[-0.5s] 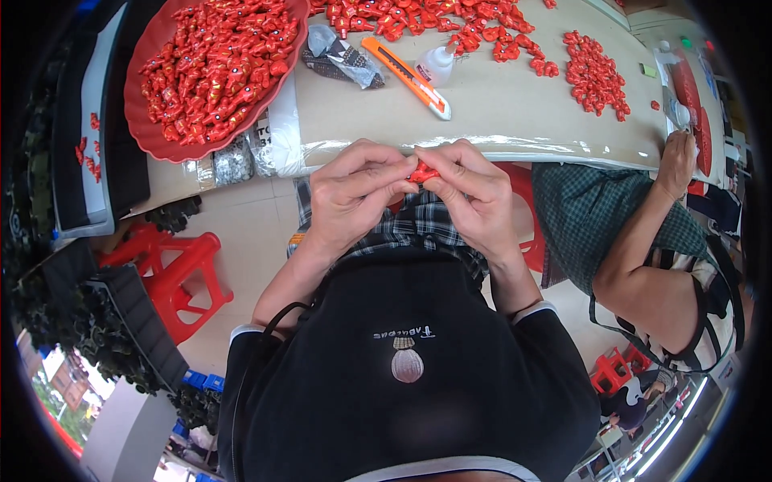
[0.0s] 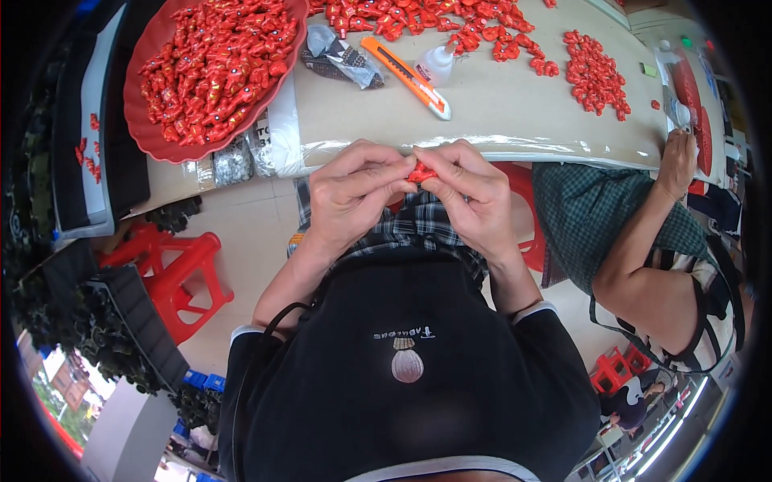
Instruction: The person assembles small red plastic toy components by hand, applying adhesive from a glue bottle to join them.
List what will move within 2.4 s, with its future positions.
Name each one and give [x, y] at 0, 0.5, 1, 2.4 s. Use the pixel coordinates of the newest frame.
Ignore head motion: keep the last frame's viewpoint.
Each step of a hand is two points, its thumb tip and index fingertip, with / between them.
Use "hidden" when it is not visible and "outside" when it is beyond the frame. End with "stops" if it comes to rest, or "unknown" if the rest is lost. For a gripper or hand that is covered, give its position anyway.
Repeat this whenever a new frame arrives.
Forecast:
small red plastic toy figure: [421, 174] [418, 167] [418, 167] [412, 159]
left hand: [407, 182]/[413, 162] [405, 177]/[409, 154] [406, 175]/[410, 152] [398, 167]/[403, 142]

